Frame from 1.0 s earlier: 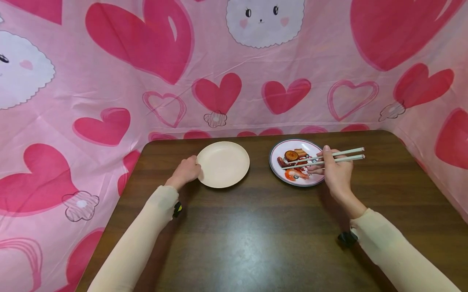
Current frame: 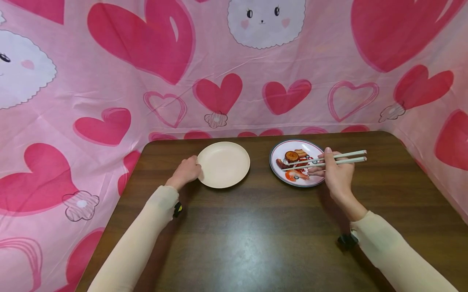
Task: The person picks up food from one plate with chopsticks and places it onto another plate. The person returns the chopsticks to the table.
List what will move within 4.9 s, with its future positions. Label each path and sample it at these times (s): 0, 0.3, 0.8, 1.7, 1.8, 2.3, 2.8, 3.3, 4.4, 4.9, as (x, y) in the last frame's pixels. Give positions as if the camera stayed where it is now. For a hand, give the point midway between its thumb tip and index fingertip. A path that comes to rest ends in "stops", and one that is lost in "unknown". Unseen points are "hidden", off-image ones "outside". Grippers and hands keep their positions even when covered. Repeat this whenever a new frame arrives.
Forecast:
pair of pale green chopsticks: (325, 161) (324, 161) (325, 161) (327, 160) (327, 160) (327, 159) (327, 158) (325, 157) (307, 152) (300, 149)
dark red octopus tentacle: (282, 166) (283, 165) (283, 166) (283, 164) (283, 164) (280, 163) (277, 162) (273, 161) (258, 157) (251, 155)
right hand: (326, 152) (326, 152) (327, 152) (329, 150) (329, 150) (327, 148) (324, 147) (321, 145) (306, 141) (298, 139)

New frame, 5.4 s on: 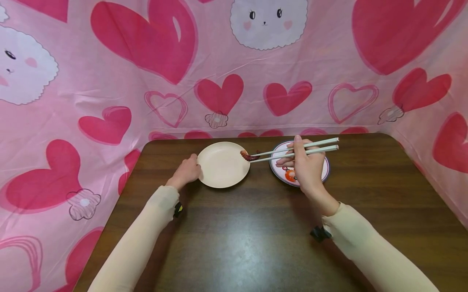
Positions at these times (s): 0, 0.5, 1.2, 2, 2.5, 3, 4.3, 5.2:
pair of pale green chopsticks: (294, 151) (285, 150) (269, 151) (261, 153) (254, 154) (247, 157) (240, 161) (242, 161)
dark red octopus tentacle: (247, 157) (242, 159) (233, 161) (226, 164) (222, 165) (217, 168) (213, 172) (213, 172)
right hand: (293, 141) (284, 140) (269, 140) (259, 143) (253, 144) (245, 147) (238, 153) (239, 153)

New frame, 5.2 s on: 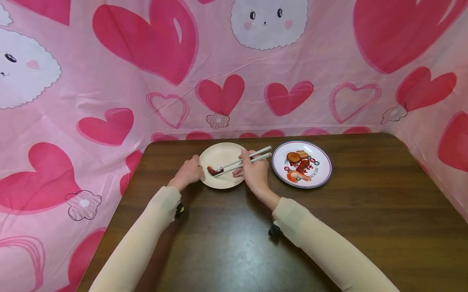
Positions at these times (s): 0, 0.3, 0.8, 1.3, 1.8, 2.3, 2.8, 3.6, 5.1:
pair of pale green chopsticks: (243, 161) (246, 161) (247, 161) (252, 161) (261, 161) (269, 162) (282, 166) (305, 168) (336, 168)
right hand: (240, 153) (243, 153) (243, 152) (248, 152) (257, 151) (267, 153) (278, 157) (302, 157) (332, 157)

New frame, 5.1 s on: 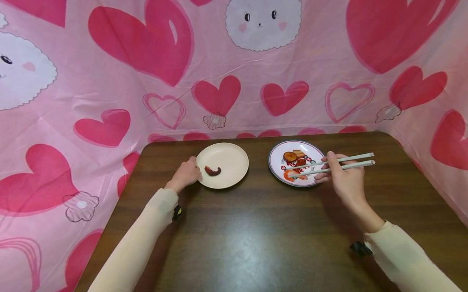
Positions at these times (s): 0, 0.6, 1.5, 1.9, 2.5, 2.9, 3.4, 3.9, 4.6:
pair of pale green chopsticks: (331, 166) (334, 164) (333, 164) (334, 163) (337, 165) (338, 166) (338, 167) (339, 167) (343, 167)
right hand: (327, 155) (332, 154) (330, 155) (331, 153) (334, 155) (335, 155) (338, 156) stops

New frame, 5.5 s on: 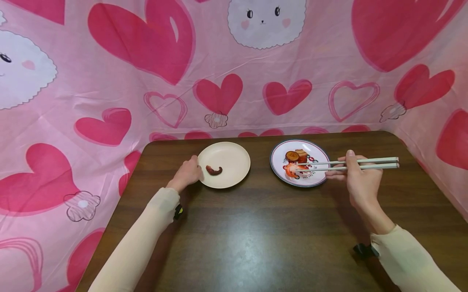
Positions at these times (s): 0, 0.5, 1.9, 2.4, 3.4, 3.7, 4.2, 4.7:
pair of pale green chopsticks: (347, 165) (346, 161) (334, 156) (328, 155) (316, 153) (311, 153) (304, 151) (294, 150)
orange shrimp: (292, 169) (290, 166) (281, 161) (275, 162) (265, 160) (262, 159) (256, 159) (249, 159)
right hand: (346, 154) (344, 151) (333, 144) (327, 144) (316, 143) (311, 142) (303, 141) (293, 140)

